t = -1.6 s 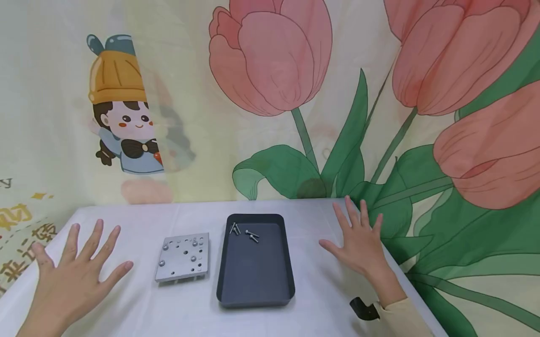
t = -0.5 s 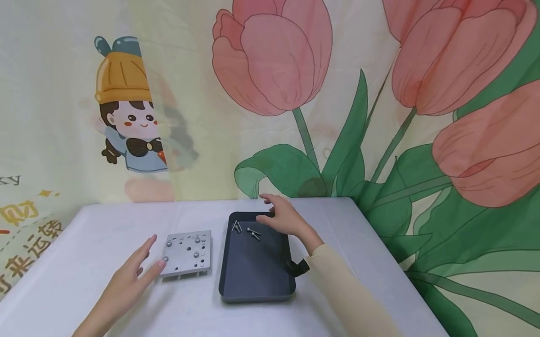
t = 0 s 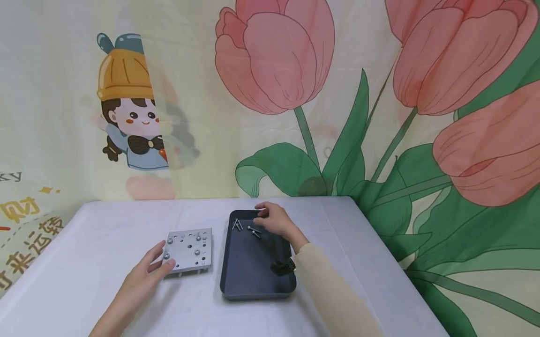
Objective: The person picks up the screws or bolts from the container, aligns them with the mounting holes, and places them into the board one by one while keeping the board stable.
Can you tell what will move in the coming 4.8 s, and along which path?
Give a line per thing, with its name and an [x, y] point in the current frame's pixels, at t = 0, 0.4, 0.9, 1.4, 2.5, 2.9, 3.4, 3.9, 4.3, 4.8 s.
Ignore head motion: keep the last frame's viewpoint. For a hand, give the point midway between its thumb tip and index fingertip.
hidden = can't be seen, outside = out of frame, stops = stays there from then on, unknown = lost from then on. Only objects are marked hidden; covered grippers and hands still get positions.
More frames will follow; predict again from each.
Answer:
silver bolt: [257, 235] [257, 235] [254, 234] [251, 237] [241, 227] [225, 221] [205, 223] [190, 226] [184, 229] [181, 230]
right hand: [252, 215] [250, 224] [251, 232] [248, 238] [238, 229] [220, 223] [200, 224] [185, 225] [179, 229] [176, 231]

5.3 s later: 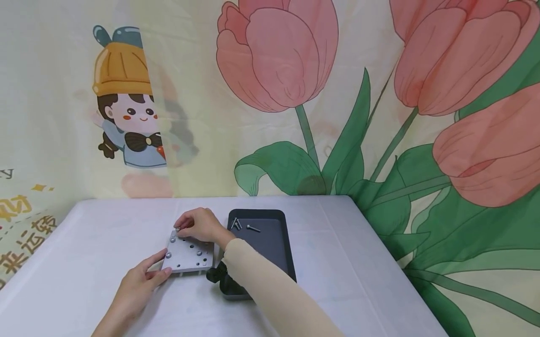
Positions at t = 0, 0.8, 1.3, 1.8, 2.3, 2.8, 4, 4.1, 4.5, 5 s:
silver bolt: [253, 228] [253, 228] [253, 228] [253, 228] [251, 227] [251, 227] [251, 227] [250, 226] [249, 221] [239, 219]
right hand: [172, 233] [180, 231] [222, 212] [244, 218] [246, 224] [247, 227] [247, 228] [247, 227] [245, 222] [235, 219]

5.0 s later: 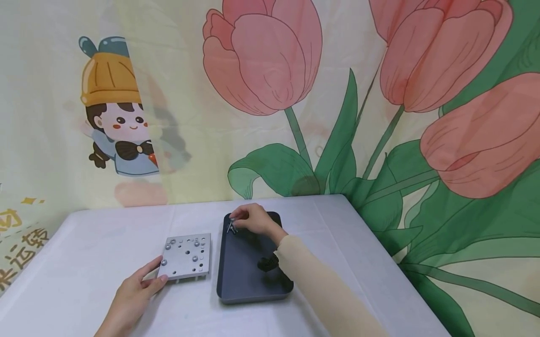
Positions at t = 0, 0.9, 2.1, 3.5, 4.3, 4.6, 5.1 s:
silver bolt: [233, 222] [200, 227] [186, 234] [187, 240] stops
right hand: [229, 223] [196, 226] [181, 234] [190, 229] [231, 214] [230, 219] [229, 227]

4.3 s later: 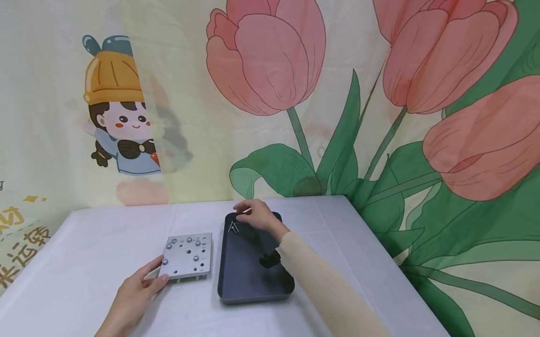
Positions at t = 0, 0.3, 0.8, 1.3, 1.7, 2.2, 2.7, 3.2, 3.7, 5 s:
silver bolt: [236, 227] [236, 227] [234, 227] [231, 232] [230, 236] [231, 230] [232, 224] [226, 224] [213, 227] [203, 235]
right hand: [232, 214] [231, 219] [230, 227] [229, 233] [227, 236] [228, 230] [229, 227] [222, 224] [210, 227] [199, 236]

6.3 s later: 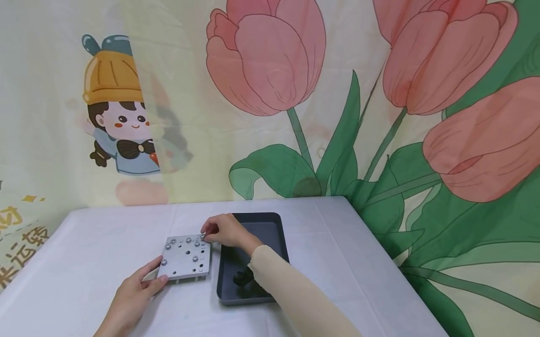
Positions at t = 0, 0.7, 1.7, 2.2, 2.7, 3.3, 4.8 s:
silver bolt: [236, 232] [236, 232] [236, 230] [237, 233] [236, 234] [237, 233] [222, 231]
right hand: [201, 238] [228, 220] [232, 231] [234, 234] [234, 234] [234, 233] [218, 231]

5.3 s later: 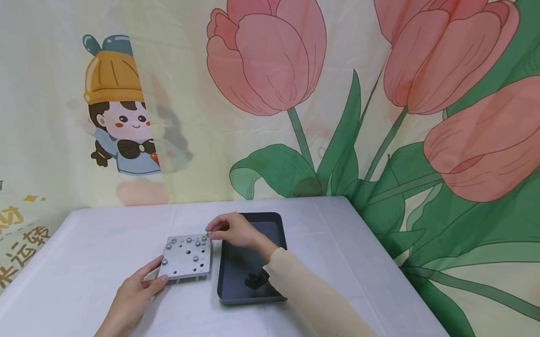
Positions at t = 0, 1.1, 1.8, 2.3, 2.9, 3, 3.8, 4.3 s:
silver bolt: [208, 235] [202, 245] [203, 248] stops
right hand: [205, 236] [199, 247] [199, 250] [203, 243] [230, 220] [232, 221] [231, 228] [232, 232]

